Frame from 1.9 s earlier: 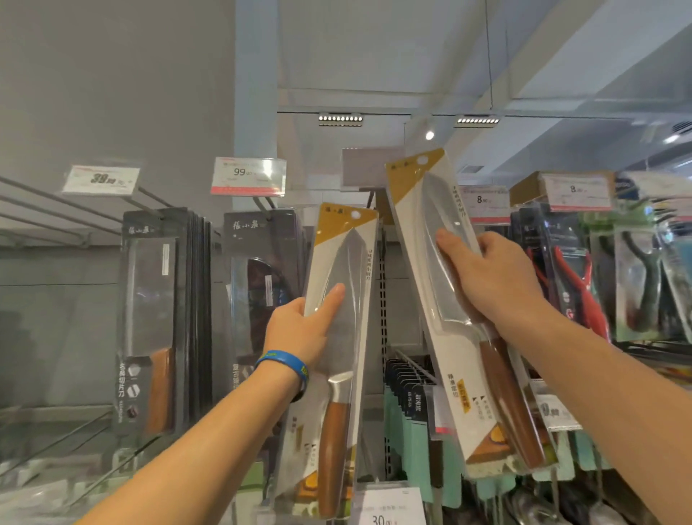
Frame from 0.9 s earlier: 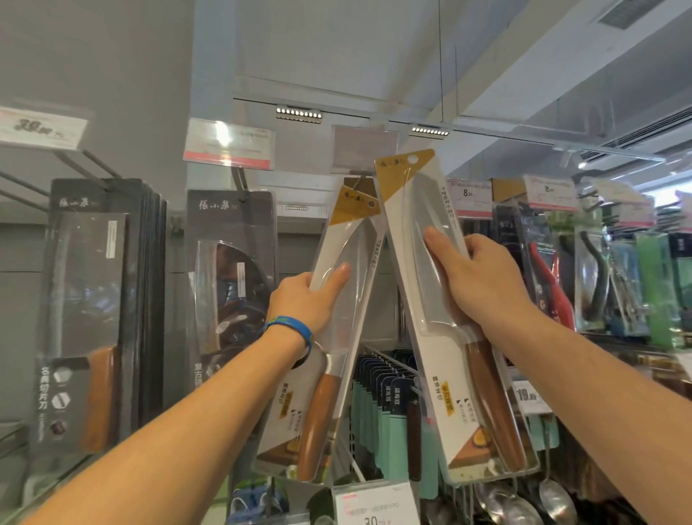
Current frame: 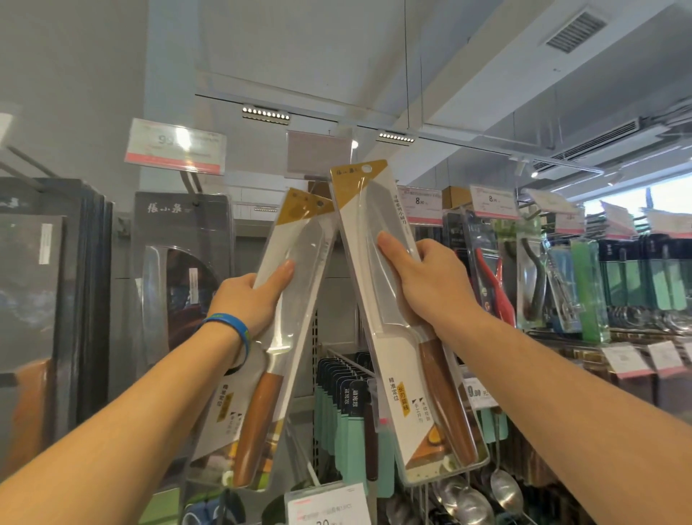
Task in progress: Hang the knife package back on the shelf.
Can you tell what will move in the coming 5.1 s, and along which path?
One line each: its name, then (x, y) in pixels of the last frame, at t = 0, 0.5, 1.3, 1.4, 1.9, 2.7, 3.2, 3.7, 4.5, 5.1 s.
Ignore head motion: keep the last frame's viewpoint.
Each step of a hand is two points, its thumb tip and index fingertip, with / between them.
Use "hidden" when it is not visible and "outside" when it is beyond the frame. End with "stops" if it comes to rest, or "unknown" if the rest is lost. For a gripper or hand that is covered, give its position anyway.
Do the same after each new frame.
yellow and white knife package: (270, 338) (280, 338) (298, 323) (300, 321) (274, 322) stops
yellow and white knife package: (404, 323) (409, 326) (411, 331) (410, 331) (350, 375) (319, 359) (331, 353) (329, 355) (333, 350) (323, 348)
hinged price tag holder: (319, 155) (319, 155) (319, 155) (319, 155) (329, 163) (329, 171) stops
left hand: (286, 260)/(277, 294) (292, 262)/(283, 300) (299, 266)/(271, 262) (307, 228)/(270, 211) (319, 155)/(306, 161) (312, 158)/(303, 168) (317, 156)/(305, 162) (317, 158)/(302, 162) (318, 158)/(304, 161) (314, 160)/(302, 168)
right hand: (383, 230)/(394, 256) (384, 231)/(397, 257) (380, 227)/(395, 258) (379, 228)/(394, 257) (341, 286)/(349, 286) (320, 280)/(343, 243) (333, 266)/(354, 241) (321, 270)/(339, 239) (336, 265)/(354, 242) (324, 264)/(343, 236)

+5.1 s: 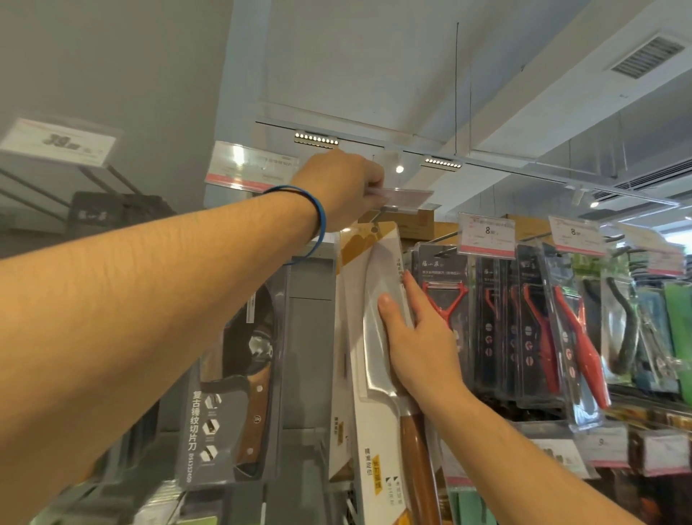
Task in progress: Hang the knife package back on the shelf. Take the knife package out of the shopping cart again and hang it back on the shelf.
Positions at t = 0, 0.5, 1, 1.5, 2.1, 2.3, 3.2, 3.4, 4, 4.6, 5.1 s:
yellow and white knife package: (387, 388) (374, 375) (355, 362) (366, 364) hidden hidden hidden hidden hidden hidden hidden
hinged price tag holder: (398, 198) (399, 204) (395, 226) (400, 259) hidden hidden hidden hidden hidden hidden hidden
left hand: (385, 185)/(371, 192) (386, 193)/(372, 199) (369, 231)/(374, 217) (394, 431)/(390, 406) unknown
right hand: (387, 293)/(407, 264) (373, 293)/(392, 273) (362, 333)/(386, 299) (473, 434)/(466, 438) unknown

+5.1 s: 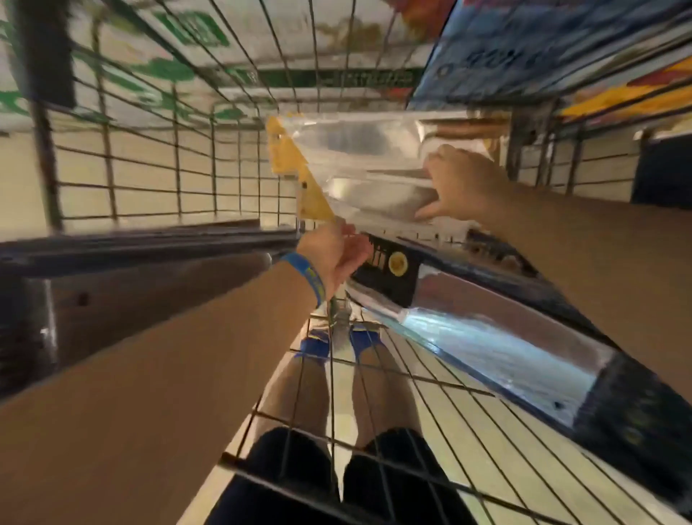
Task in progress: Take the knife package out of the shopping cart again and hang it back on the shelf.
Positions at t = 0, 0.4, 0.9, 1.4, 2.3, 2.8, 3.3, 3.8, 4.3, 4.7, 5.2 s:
yellow and white knife package: (389, 197) (356, 148) (299, 213) (230, 184) hidden hidden hidden hidden hidden hidden hidden
yellow and white knife package: (384, 141) (381, 150) (378, 160) (395, 110) hidden hidden hidden hidden hidden hidden hidden
left hand: (343, 227)/(355, 233) (351, 167)/(360, 178) (330, 206)/(331, 220) (305, 200)/(310, 196) unknown
right hand: (413, 221)/(430, 182) (383, 188)/(397, 170) (417, 196)/(407, 126) (458, 161)/(467, 134) unknown

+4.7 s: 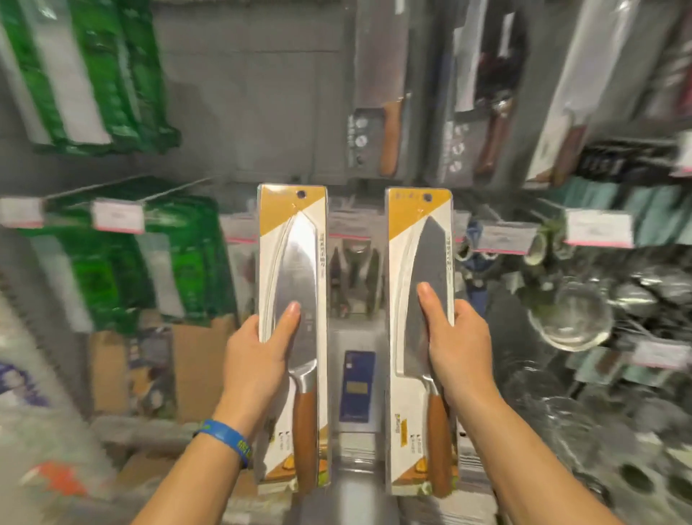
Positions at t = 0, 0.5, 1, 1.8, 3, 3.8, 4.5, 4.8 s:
yellow and white knife package: (293, 339) (457, 225) (568, 111) (676, 52) (655, 59) (663, 65) (645, 67) (647, 60)
yellow and white knife package: (422, 341) (561, 252) (630, 148) outside outside outside outside outside
left hand: (291, 304)/(295, 321) (468, 202)/(448, 223) (539, 81)/(519, 120) (642, 13)/(588, 77) (633, 13)/(572, 73) (644, 19)/(587, 78) (620, 18)/(558, 82) (624, 11)/(556, 77)
right hand: (426, 285)/(429, 324) (580, 191)/(570, 225) (665, 52)/(651, 86) outside outside outside outside outside

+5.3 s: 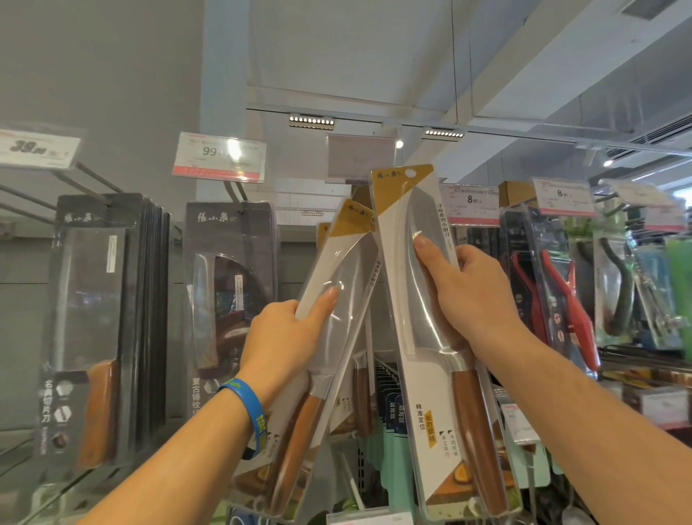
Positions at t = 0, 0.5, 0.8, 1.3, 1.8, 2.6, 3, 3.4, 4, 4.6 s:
yellow and white knife package: (319, 359) (309, 351) (306, 349) (308, 352) (317, 349) (345, 337) stops
yellow and white knife package: (441, 341) (446, 342) (440, 340) (441, 341) (438, 351) (394, 378) (376, 369) (379, 365) stops
hinged price tag holder: (360, 157) (360, 157) (360, 157) (360, 157) (360, 157) (368, 166) (365, 170) (364, 173) (368, 173) (365, 178)
left hand: (332, 288)/(309, 334) (314, 283)/(297, 327) (311, 279)/(296, 325) (322, 278)/(302, 324) (323, 284)/(314, 321) (366, 163)/(352, 173) (361, 165)/(345, 172) (362, 169)/(346, 178) (365, 170)/(347, 177) (363, 175)/(350, 185)
right hand: (422, 235)/(430, 264) (426, 234)/(434, 263) (418, 235)/(427, 261) (422, 235)/(428, 263) (420, 241)/(426, 269) (379, 280)/(391, 308) (359, 273)/(369, 297) (380, 272)/(377, 299) (378, 268)/(375, 294) (383, 270)/(379, 298)

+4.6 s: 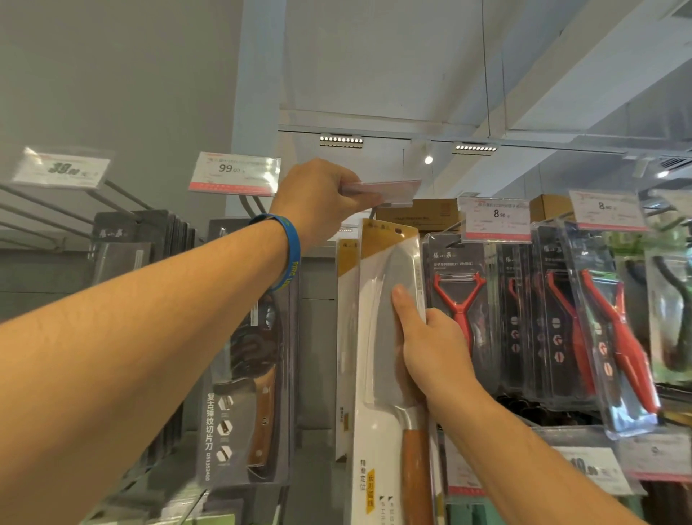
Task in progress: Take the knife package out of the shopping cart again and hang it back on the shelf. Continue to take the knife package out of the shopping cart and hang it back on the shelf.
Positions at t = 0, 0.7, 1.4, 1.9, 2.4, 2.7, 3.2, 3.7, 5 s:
yellow and white knife package: (394, 390) (399, 398) (394, 391) (389, 378) (373, 371) (371, 368) (342, 368) hidden hidden
hinged price tag holder: (383, 192) (381, 192) (385, 190) (388, 195) (388, 208) (382, 220) (382, 220) hidden hidden
left hand: (379, 188)/(366, 199) (379, 190)/(362, 201) (383, 189)/(365, 203) (391, 192)/(372, 206) (371, 212)/(376, 194) (364, 278)/(377, 238) outside unknown
right hand: (400, 287)/(397, 318) (403, 291)/(403, 322) (386, 279)/(389, 312) (375, 285)/(388, 314) (369, 296)/(392, 317) (385, 325)/(391, 329) outside unknown

